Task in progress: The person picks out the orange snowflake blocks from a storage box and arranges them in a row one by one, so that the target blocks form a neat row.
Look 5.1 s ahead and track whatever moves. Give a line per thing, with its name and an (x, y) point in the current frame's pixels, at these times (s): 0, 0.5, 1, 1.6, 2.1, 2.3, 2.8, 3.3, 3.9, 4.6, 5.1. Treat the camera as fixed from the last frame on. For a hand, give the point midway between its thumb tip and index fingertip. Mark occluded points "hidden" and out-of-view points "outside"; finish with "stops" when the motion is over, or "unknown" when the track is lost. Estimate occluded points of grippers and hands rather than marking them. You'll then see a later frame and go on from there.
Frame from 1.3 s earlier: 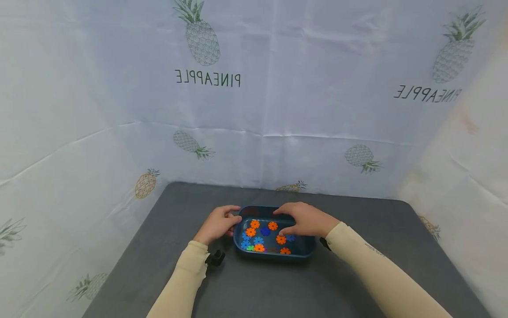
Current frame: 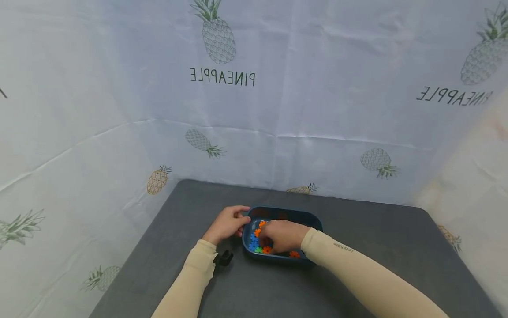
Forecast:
orange snowflake block: (268, 250) (267, 250) (267, 250) (268, 249) (271, 237) (274, 232) (306, 221) (329, 231) (333, 235) stops
right hand: (264, 255) (264, 255) (264, 256) (265, 255) (268, 243) (271, 237) (303, 224) (328, 232) (331, 237) (327, 230) (292, 236)

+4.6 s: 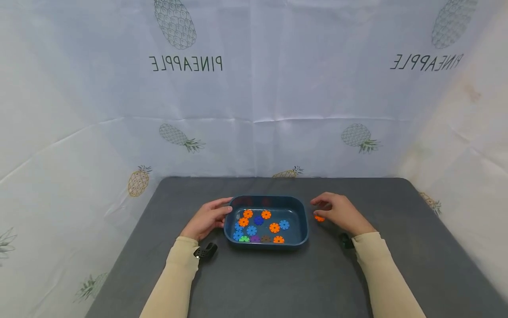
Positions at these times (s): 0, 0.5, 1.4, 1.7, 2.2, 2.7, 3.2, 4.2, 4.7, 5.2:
orange snowflake block: (279, 239) (279, 239) (274, 240) (274, 240) (273, 239) (273, 224) (281, 213) (323, 211) (331, 214) (331, 216)
right hand: (314, 211) (279, 221) (276, 244) (278, 242) (277, 241) (274, 229) (280, 218) (323, 212) (331, 216) (330, 218)

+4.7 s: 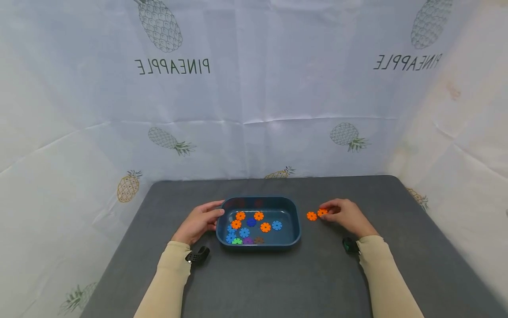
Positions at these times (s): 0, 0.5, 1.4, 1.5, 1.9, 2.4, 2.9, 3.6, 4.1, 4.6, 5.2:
orange snowflake block: (265, 227) (265, 227) (265, 227) (265, 227) (265, 227) (265, 227) (264, 227) (264, 227) (264, 217) (271, 209) (289, 204)
right hand: (322, 215) (322, 217) (297, 204) (288, 203) (264, 217) (260, 230) (262, 232) (262, 232) (262, 224) (269, 214) (288, 207)

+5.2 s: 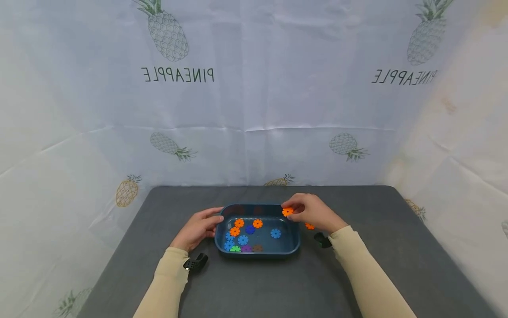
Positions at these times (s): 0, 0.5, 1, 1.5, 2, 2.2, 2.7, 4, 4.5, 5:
orange snowflake block: (287, 212) (317, 215) (329, 219) (330, 222) (329, 222) (329, 223) hidden (329, 224) stops
right hand: (286, 215) (316, 217) (327, 222) (329, 225) (328, 226) (328, 226) (308, 213) (254, 229) (255, 232) (252, 228)

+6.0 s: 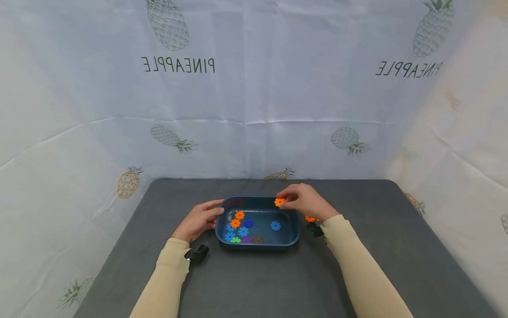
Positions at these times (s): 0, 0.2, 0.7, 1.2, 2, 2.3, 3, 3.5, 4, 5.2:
orange snowflake block: (279, 202) (300, 204) (336, 211) (339, 215) stops
orange snowflake block: (240, 216) (240, 216) (240, 216) (240, 216) (240, 216) (240, 216) (240, 216) (240, 216) (240, 217) (250, 209)
right hand: (279, 204) (299, 206) (335, 214) (339, 217) (339, 218) (338, 216) (274, 202) (236, 217) (235, 221) (245, 215)

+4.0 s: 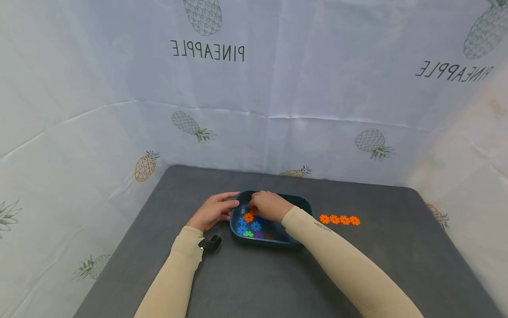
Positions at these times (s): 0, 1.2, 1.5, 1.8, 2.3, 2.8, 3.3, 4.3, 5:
orange snowflake block: (254, 211) (265, 205) (273, 204) (283, 203) (310, 203) (353, 213) (365, 218) (365, 221) hidden
right hand: (249, 214) (260, 210) (269, 209) (281, 206) (310, 206) (354, 214) (366, 221) (366, 224) (342, 206)

